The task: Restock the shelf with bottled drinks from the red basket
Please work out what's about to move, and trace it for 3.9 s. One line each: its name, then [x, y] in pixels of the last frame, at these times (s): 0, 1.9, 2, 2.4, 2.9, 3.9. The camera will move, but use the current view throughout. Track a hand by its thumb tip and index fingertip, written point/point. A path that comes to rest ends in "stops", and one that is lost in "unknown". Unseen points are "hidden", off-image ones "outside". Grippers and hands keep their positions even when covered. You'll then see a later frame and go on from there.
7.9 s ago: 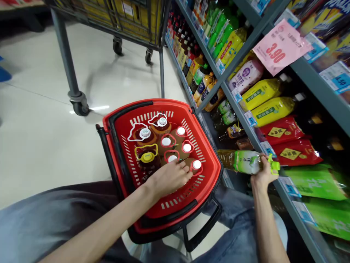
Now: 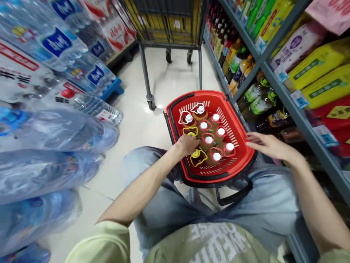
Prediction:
iced tea bottle with yellow cap: [199, 159] [199, 161] [198, 161] [200, 163] [231, 162] [266, 141]
left hand: [196, 152]/[199, 144] [195, 164]/[194, 165] [197, 166]/[195, 163] [189, 163]/[190, 164] [250, 152]/[247, 164] unknown
right hand: [240, 146]/[236, 138] [221, 124]/[224, 128] [228, 119]/[230, 124] [230, 129]/[230, 129] [219, 175]/[209, 140] [254, 182]/[243, 136]

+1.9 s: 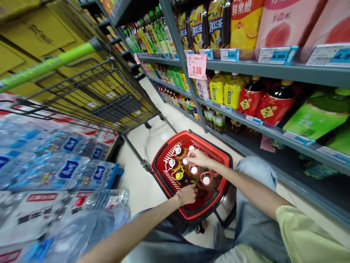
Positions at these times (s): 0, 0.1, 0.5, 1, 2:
iced tea bottle with yellow cap: [196, 196] [195, 196] [193, 198] [181, 190] [190, 165]
left hand: [195, 200]/[194, 202] [198, 201]/[195, 200] [186, 204]/[185, 204] [155, 190]/[145, 201] unknown
right hand: [185, 159]/[188, 161] [187, 153]/[190, 155] [192, 159]/[193, 158] [201, 201]/[183, 176] [200, 196]/[185, 166]

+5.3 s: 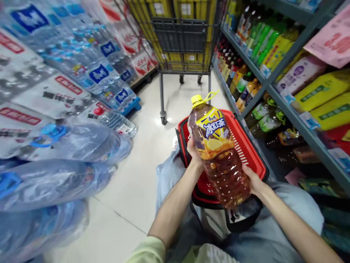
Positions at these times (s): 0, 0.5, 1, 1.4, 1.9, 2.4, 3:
iced tea bottle with yellow cap: [218, 153] [258, 162] [282, 179] [281, 168] [267, 172] [338, 181] [341, 190]
right hand: [239, 165]/[225, 164] [255, 191]/[260, 147] [271, 200]/[301, 159] [286, 192]/[312, 151] [302, 201]/[310, 174] outside outside

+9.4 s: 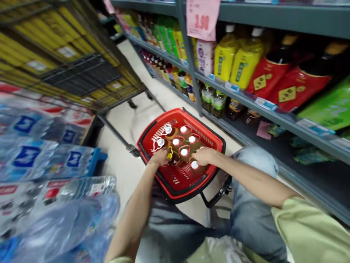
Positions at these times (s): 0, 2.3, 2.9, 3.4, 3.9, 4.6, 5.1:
iced tea bottle with yellow cap: [172, 156] [166, 164] [183, 154] [212, 125] [200, 135] [185, 142] [187, 140]
left hand: [170, 160]/[171, 152] [154, 148]/[151, 158] [181, 117]/[160, 132] [186, 133]/[190, 129] [186, 146]/[194, 146] [183, 159]/[188, 146] [195, 162]/[181, 141]
right hand: [198, 164]/[197, 159] [169, 178]/[167, 146] [161, 182]/[167, 132] [209, 110]/[203, 106] [223, 108]/[207, 112] [208, 109]/[193, 116] [203, 115]/[199, 118]

